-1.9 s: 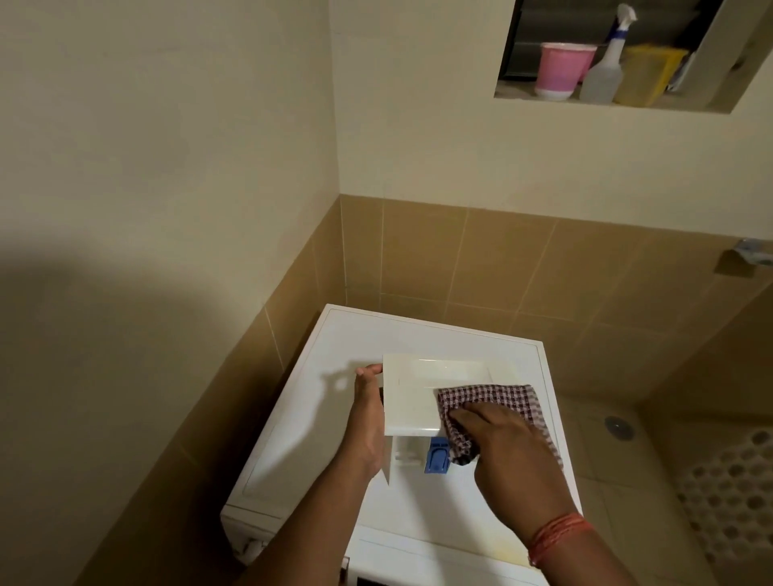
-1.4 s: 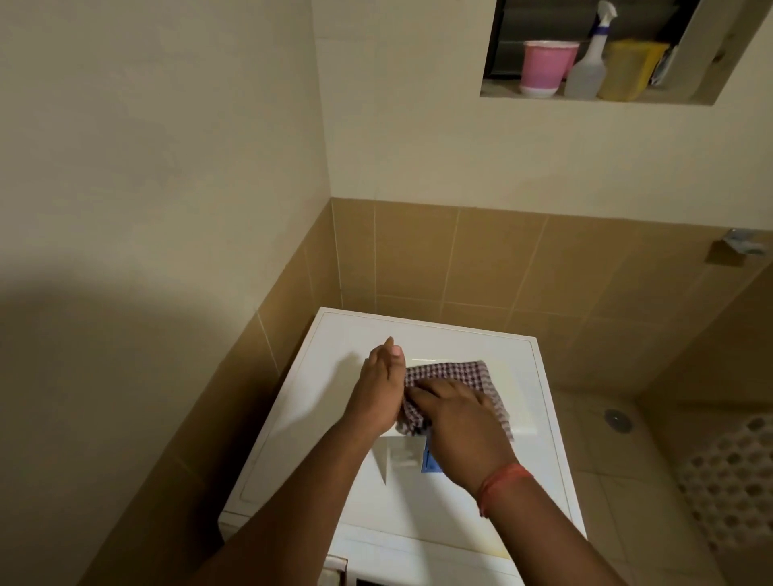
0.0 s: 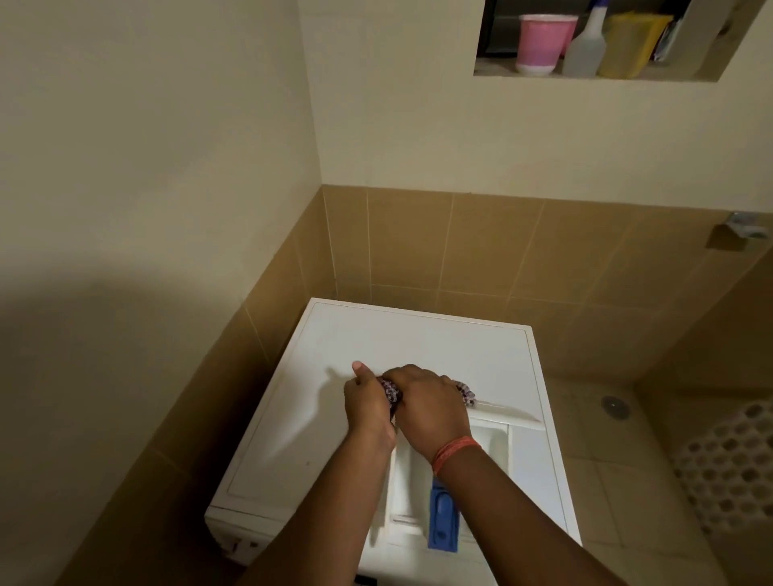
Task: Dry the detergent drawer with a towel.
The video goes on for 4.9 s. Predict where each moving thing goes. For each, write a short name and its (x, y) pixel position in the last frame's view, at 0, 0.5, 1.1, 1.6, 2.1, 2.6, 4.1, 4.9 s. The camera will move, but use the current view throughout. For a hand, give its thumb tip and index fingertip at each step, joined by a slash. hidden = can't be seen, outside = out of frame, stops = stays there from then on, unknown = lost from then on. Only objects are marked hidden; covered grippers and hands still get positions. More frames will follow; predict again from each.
white detergent drawer with blue insert: (449, 465) (431, 450) (440, 410) (419, 401) (417, 405) (422, 415) (427, 422) (415, 422)
checkered towel: (423, 391) (408, 364) (398, 350) (398, 361) (423, 373) (424, 388) (438, 392) (497, 389)
left hand: (360, 363)/(387, 374) (345, 336)/(367, 331) (338, 321)/(375, 320) (362, 345)/(364, 328) (364, 350)/(365, 334) (364, 361)/(366, 343) (369, 368)/(373, 349) (343, 374)/(346, 360)
right hand: (396, 394)/(382, 385) (407, 385)/(378, 350) (412, 381)/(382, 342) (416, 390)/(395, 349) (429, 401)/(398, 365) (436, 407)/(404, 384) (444, 432)/(415, 386) (517, 423)/(493, 384)

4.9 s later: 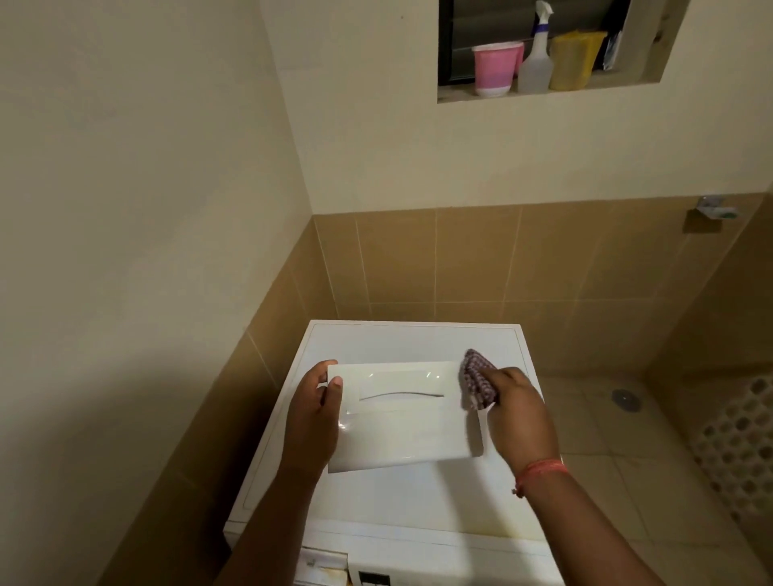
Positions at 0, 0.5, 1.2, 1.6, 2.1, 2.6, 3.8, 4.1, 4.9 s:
white detergent drawer with blue insert: (405, 414) (411, 432) (424, 433) (423, 432) (406, 431) (402, 430) (413, 435) (428, 437) (432, 464)
checkered towel: (478, 378) (491, 435) (501, 444) (500, 446) (388, 386) (391, 405) (384, 400) (397, 402) (466, 455)
left hand: (336, 377)/(338, 365) (344, 412)/(340, 397) (384, 478)/(383, 472) (380, 483)/(381, 479) (401, 476)/(396, 450) (402, 479)/(404, 455) (403, 484)/(407, 463) (397, 477)/(405, 455) (371, 410)/(353, 390)
right hand: (499, 407)/(475, 374) (484, 421)/(471, 394) (496, 429)/(484, 414) (496, 430)/(482, 419) (403, 390)/(387, 381) (392, 440)/(379, 442) (384, 426)/(383, 437) (413, 416)/(389, 433) (478, 505)/(441, 475)

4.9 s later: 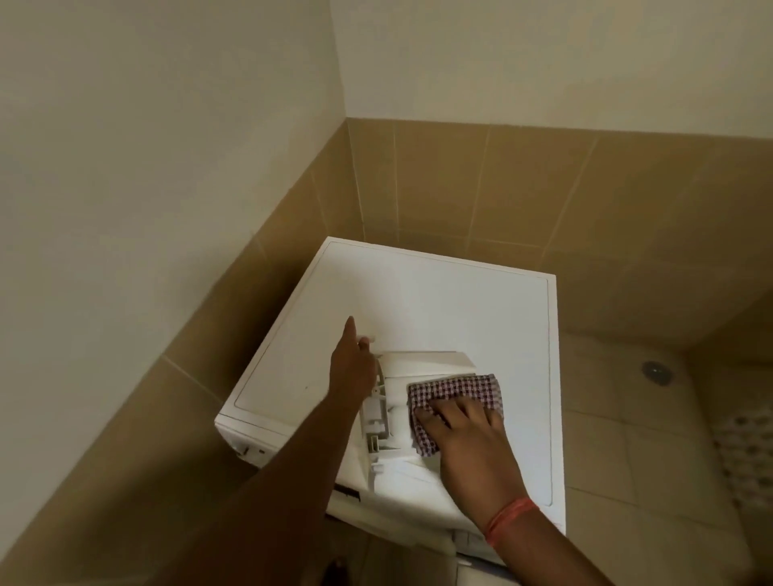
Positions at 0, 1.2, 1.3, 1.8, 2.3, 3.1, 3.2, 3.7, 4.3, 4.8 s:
white detergent drawer with blue insert: (417, 405) (411, 394) (412, 397) (411, 395) (413, 393) stops
checkered towel: (453, 404) (468, 411) (434, 404) (469, 423) (445, 423) (467, 428) (454, 411) (475, 409) (453, 375) (456, 369)
left hand: (362, 341)/(348, 316) (363, 331)/(355, 299) (363, 327)/(355, 300) (363, 325)/(353, 299) (366, 323)/(355, 299) (410, 324)/(387, 287) (412, 324)/(392, 290) (404, 312)/(391, 287) (388, 308)/(375, 284) (390, 308)/(377, 282)
right hand: (453, 455)/(421, 418) (455, 447)/(436, 408) (423, 441)/(400, 406) (468, 470)/(439, 427) (435, 460)/(452, 413) (463, 450)/(490, 412) (440, 442)/(459, 403) (451, 426)/(439, 392) (439, 395)/(408, 363) (444, 392)/(416, 359)

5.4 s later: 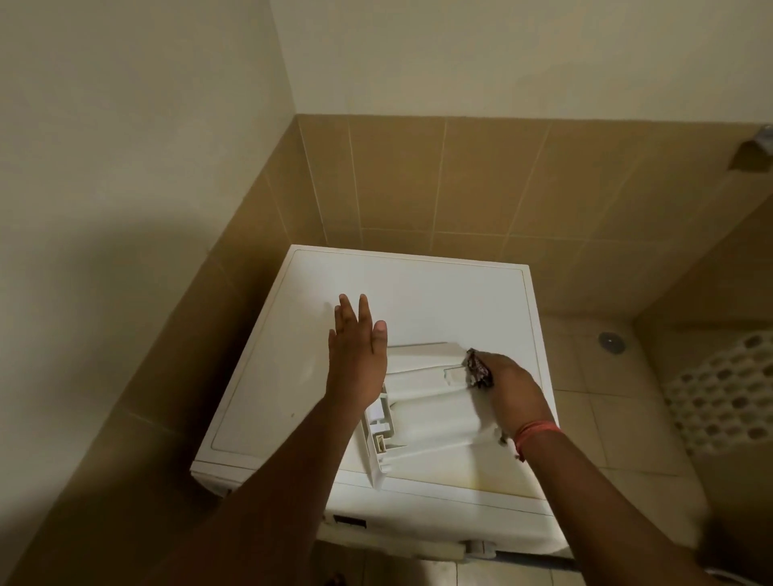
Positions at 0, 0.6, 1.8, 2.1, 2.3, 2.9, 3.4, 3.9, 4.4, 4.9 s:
white detergent drawer with blue insert: (429, 401) (421, 400) (419, 400) (426, 400) (424, 401) (421, 406) (426, 412) (425, 411) (423, 411) (419, 418)
checkered towel: (481, 372) (444, 356) (382, 332) (458, 340) (450, 351) (398, 348) (420, 374) (440, 423) (434, 418) (392, 348)
left hand: (377, 321)/(360, 295) (371, 322)/(353, 295) (376, 321)/(356, 298) (376, 321)/(354, 298) (373, 322)/(352, 299) (343, 321)/(340, 307) (357, 329)/(332, 313) stops
right hand: (482, 364)/(474, 350) (462, 370)/(432, 362) (386, 337)/(382, 349) (450, 337)/(446, 341) (447, 364)/(439, 363) (378, 379)/(351, 346) (416, 417)/(377, 393) (459, 456)/(414, 449) (464, 446)/(416, 442) (408, 345)/(388, 354)

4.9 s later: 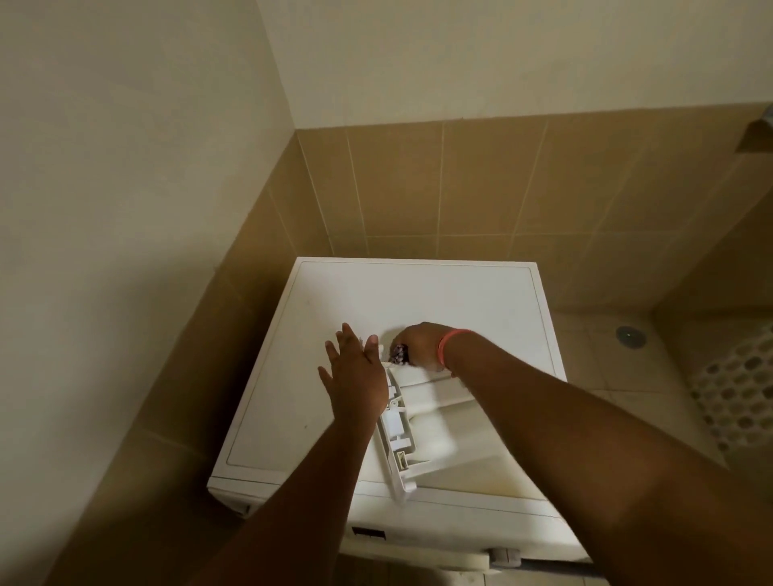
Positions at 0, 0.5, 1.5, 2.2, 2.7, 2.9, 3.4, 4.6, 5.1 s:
white detergent drawer with blue insert: (432, 423) (435, 417) (437, 422) (440, 410) (445, 409) (442, 405) (442, 396) (462, 357) (453, 354)
checkered towel: (401, 353) (447, 355) (456, 372) (545, 421) (448, 493) (488, 461) (519, 464) (529, 426) (464, 331)
left hand: (370, 338)/(342, 327) (368, 338)/(342, 326) (367, 339)/(339, 329) (372, 339)/(345, 328) (371, 343)/(344, 333) (375, 341)/(346, 330) (365, 346)/(352, 332) (414, 334)/(382, 293) (389, 299)/(371, 281)
right hand: (417, 349)/(397, 360) (442, 396)/(410, 373) (433, 406)/(405, 380) (565, 482)/(526, 425) (455, 495)/(444, 461) (522, 468)/(515, 427) (542, 450)/(528, 422) (555, 401)/(545, 380) (433, 366)/(403, 333)

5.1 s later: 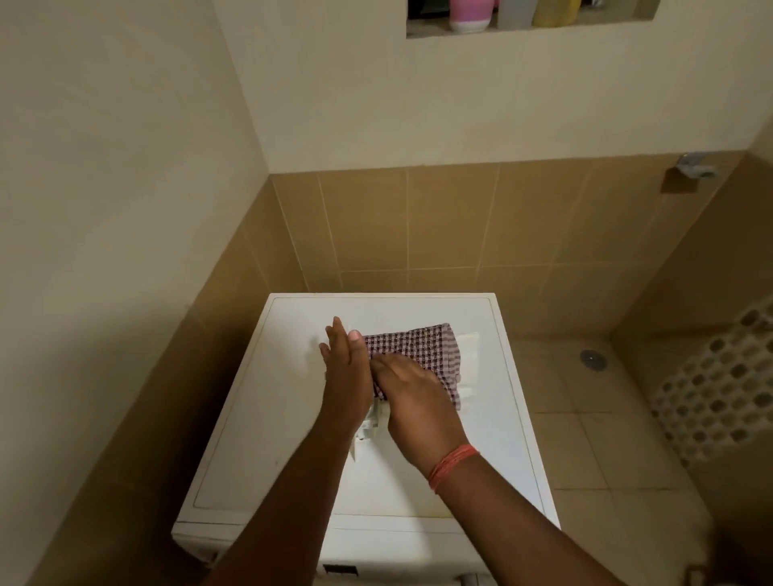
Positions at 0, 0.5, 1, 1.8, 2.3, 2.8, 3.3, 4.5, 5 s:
white detergent drawer with blue insert: (414, 381) (415, 381) (422, 378) (403, 405) (386, 398) stops
checkered towel: (420, 358) (446, 352) (487, 378) (479, 438) (471, 437) (456, 390) (439, 414) (435, 425) (398, 407)
left hand: (353, 331)/(337, 315) (355, 335)/(332, 322) (359, 337)/(344, 323) (344, 406)/(344, 422) (346, 446)/(335, 420) (353, 430)/(347, 404) (365, 378)/(345, 357) (358, 380)/(338, 358) (343, 374)/(333, 359)
right hand: (393, 392)/(367, 363) (427, 386)/(396, 354) (477, 340)/(474, 359) (498, 436)/(484, 426) (474, 423)/(469, 419) (462, 408)/(435, 386) (407, 448)/(391, 443) (418, 467)/(388, 442) (378, 450)/(350, 428)

